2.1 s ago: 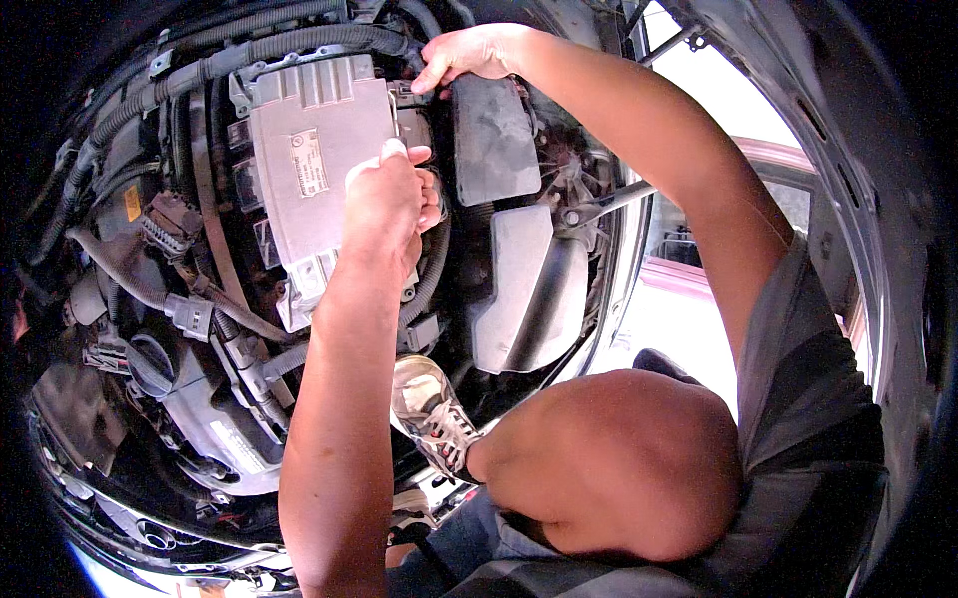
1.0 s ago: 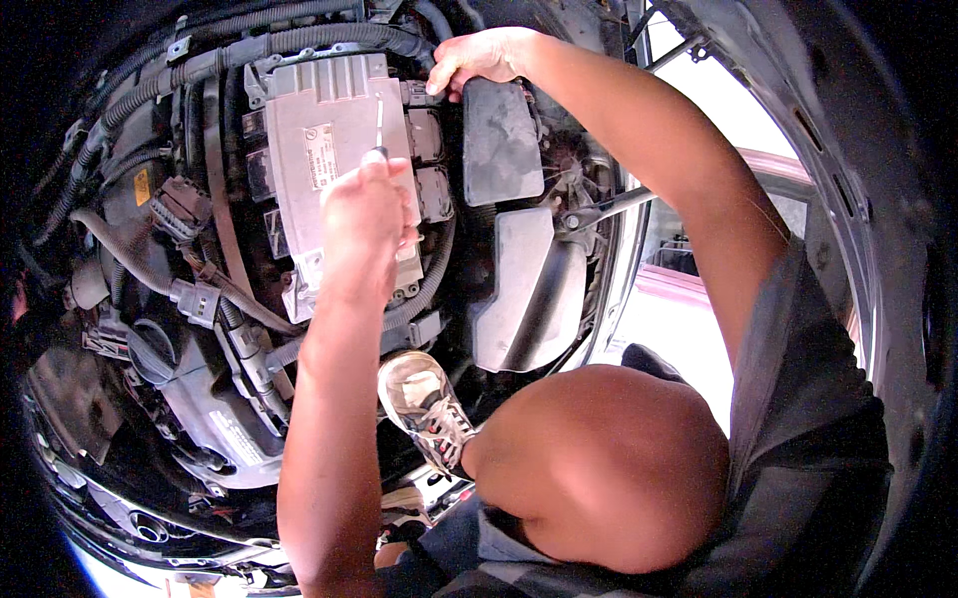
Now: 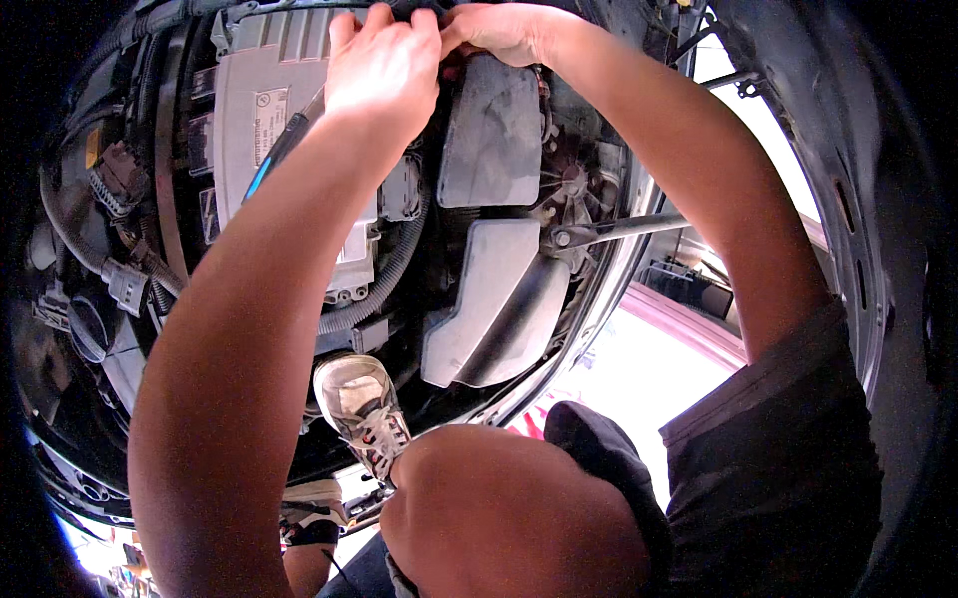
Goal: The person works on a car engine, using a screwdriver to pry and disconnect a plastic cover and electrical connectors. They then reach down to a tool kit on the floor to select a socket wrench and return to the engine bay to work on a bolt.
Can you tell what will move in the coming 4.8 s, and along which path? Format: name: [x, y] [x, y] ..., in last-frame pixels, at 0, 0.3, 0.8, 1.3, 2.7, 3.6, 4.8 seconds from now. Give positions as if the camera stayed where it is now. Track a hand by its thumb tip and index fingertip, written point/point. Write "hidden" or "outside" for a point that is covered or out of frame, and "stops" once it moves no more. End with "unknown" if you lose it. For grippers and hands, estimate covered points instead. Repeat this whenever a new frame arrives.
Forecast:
hook pick with black and blue handle: [292, 132] [292, 132] [292, 132] [292, 132] [161, 183] hidden [517, 129]
left hand: [415, 73]/[417, 39] [417, 58]/[438, 31] [436, 65]/[449, 49] [452, 47]/[446, 42] [214, 49]/[225, 54] [365, 190]/[411, 123] [382, 175]/[414, 147]
right hand: [415, 62]/[410, 55] [420, 49]/[407, 52] [440, 46]/[431, 50] [441, 41]/[430, 46] [432, 40]/[445, 22] [493, 144]/[518, 110] [493, 166]/[513, 120]

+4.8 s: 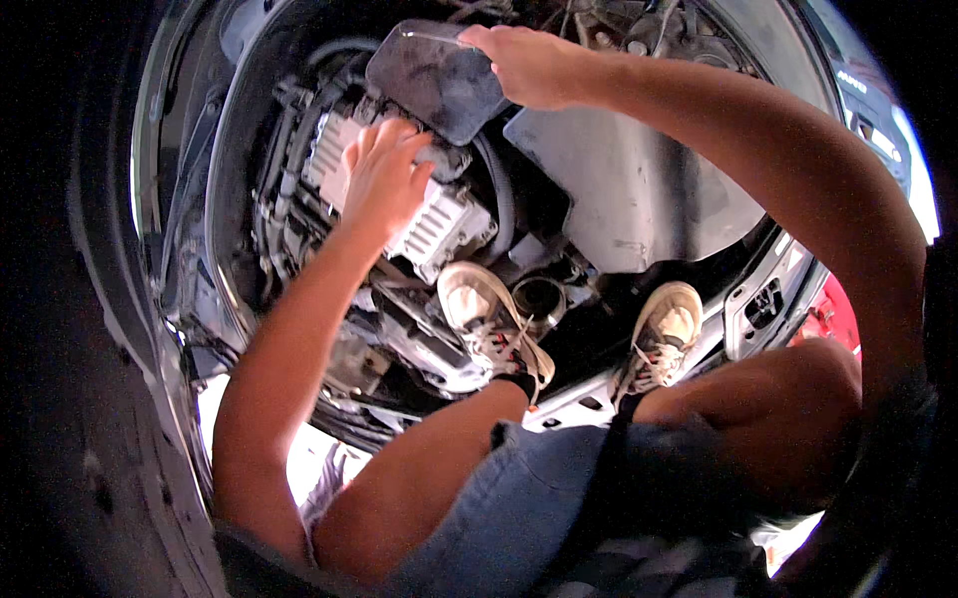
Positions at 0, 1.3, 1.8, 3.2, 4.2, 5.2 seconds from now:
hook pick with black and blue handle: [467, 43] [492, 178] [501, 165] [493, 172] [501, 196] [565, 126]
left hand: [427, 166]/[428, 133] [463, 179]/[431, 117] [459, 176]/[429, 116] [459, 173]/[433, 120] [459, 178]/[430, 130] [465, 182]/[444, 145]
right hand: [492, 77]/[461, 41] [486, 195]/[483, 193] [488, 187]/[486, 182] [495, 205]/[489, 194] [491, 209]/[496, 202] [522, 142]/[541, 139]

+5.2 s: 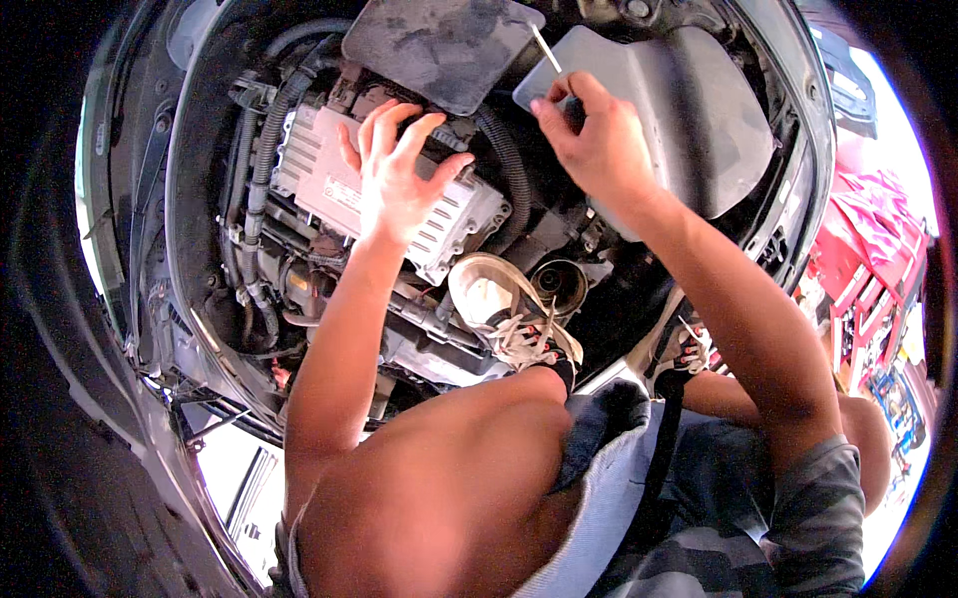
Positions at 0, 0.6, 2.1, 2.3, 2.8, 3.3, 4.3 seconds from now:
hook pick with black and blue handle: [567, 90] [565, 91] [508, 136] [489, 127] [479, 134] [477, 144] [470, 147]
wide black ribbed wiring connector: [446, 142] [446, 142] [446, 142] [446, 142] [446, 142] [446, 142] [429, 130]
left hand: [468, 160]/[442, 119] [458, 156]/[433, 121] outside outside outside outside outside
right hand: [537, 105]/[554, 101] [536, 101]/[553, 97] [481, 140]/[497, 132] [465, 137]/[487, 100] [458, 147]/[469, 93] [437, 150]/[469, 125] [439, 154]/[461, 126]

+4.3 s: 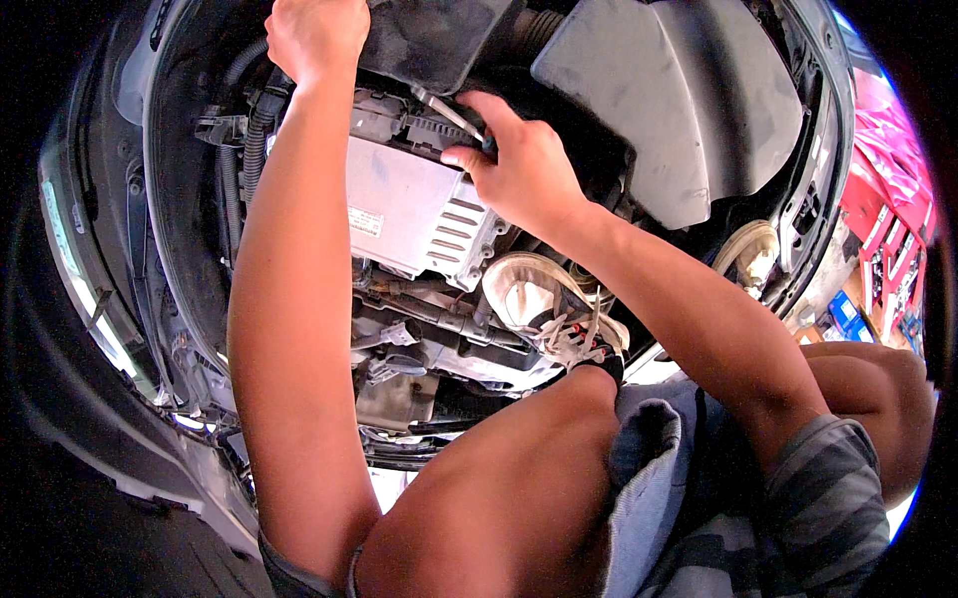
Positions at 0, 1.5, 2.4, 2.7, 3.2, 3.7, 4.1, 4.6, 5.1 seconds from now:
hook pick with black and blue handle: [484, 141] [500, 145] [531, 148] [539, 143] [508, 161] [428, 143] [431, 142] [424, 137] [419, 132]
wide black ribbed wiring connector: [434, 133] [443, 131] [482, 108] [461, 105] stops
left hand: outside outside outside outside [300, 41]/[289, 27] [337, 102]/[359, 76] stops
right hand: [449, 156]/[468, 118] [454, 155]/[482, 138] [512, 93]/[514, 106] [495, 133]/[512, 138] [490, 177]/[503, 153] [431, 153]/[428, 153] [438, 161]/[428, 147] [445, 185]/[435, 136] [444, 186]/[436, 140]

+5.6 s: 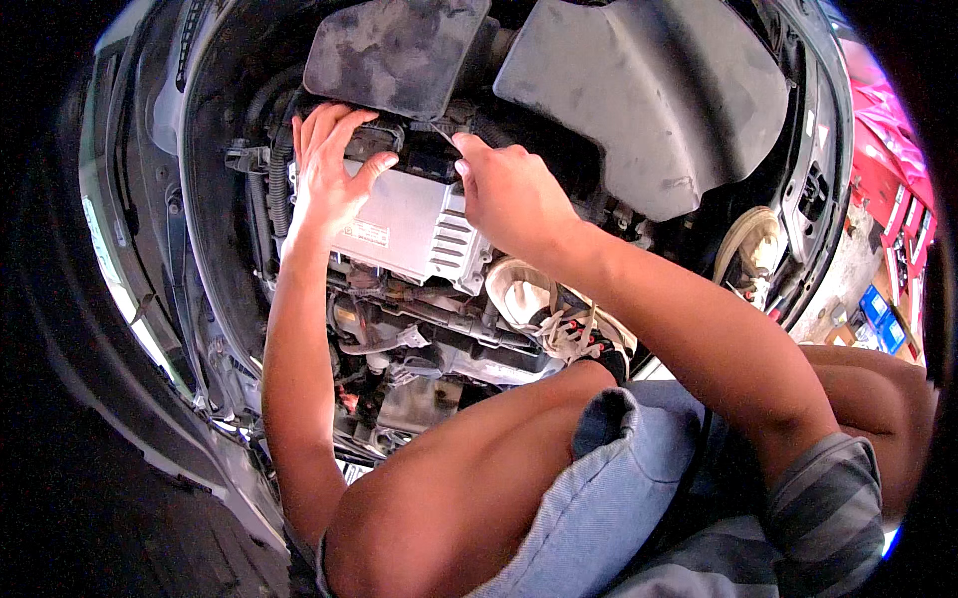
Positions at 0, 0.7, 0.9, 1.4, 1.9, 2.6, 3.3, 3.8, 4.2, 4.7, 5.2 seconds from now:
hook pick with black and blue handle: [463, 157] [461, 165] [454, 173] [486, 150] [476, 130] [470, 164] [417, 149] [422, 177] [419, 169] [419, 178] [418, 187]
wide black ribbed wiring connector: [374, 141] [374, 141] [375, 140] [363, 132] [369, 121] stops
left hand: [392, 155]/[371, 117] [389, 152]/[365, 125] [389, 155]/[360, 132] [371, 133]/[349, 113] [375, 108]/[325, 83] [349, 125]/[313, 120] [333, 125]/[320, 113] [334, 120]/[324, 114] [332, 127]/[331, 116] [293, 152]/[291, 113] unknown
right hand: [477, 191]/[472, 160] [487, 206]/[477, 175] [479, 210]/[472, 183] [486, 163]/[493, 147] [474, 143]/[481, 124] [476, 187]/[476, 159] [434, 174]/[435, 157] [430, 195]/[436, 185] [427, 190]/[434, 180] [758, 308]/[776, 283] [878, 449]/[887, 406]

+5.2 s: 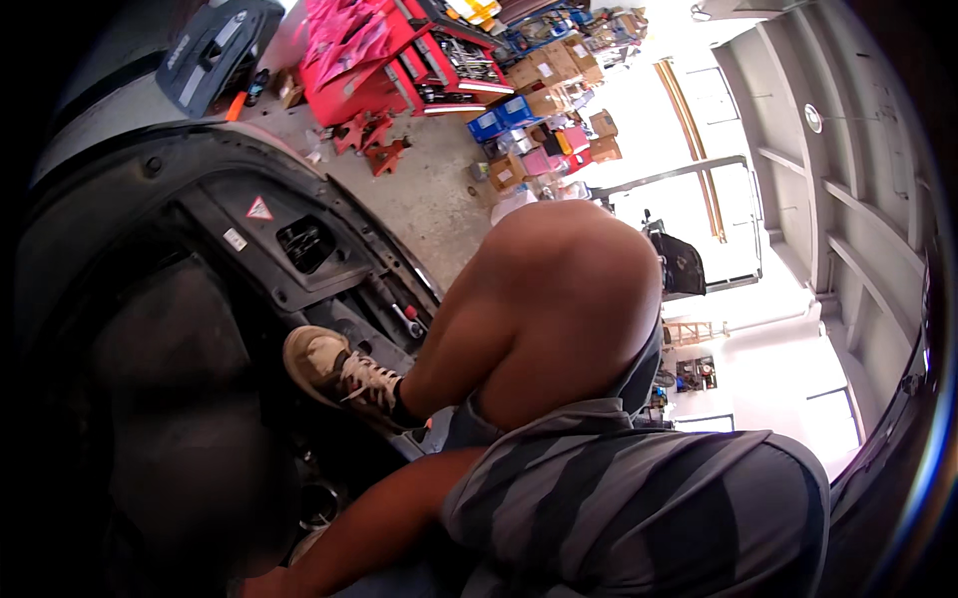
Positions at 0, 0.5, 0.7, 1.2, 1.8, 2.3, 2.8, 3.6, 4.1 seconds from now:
right hand: [450, 390]/[393, 386] outside outside outside outside outside outside outside outside

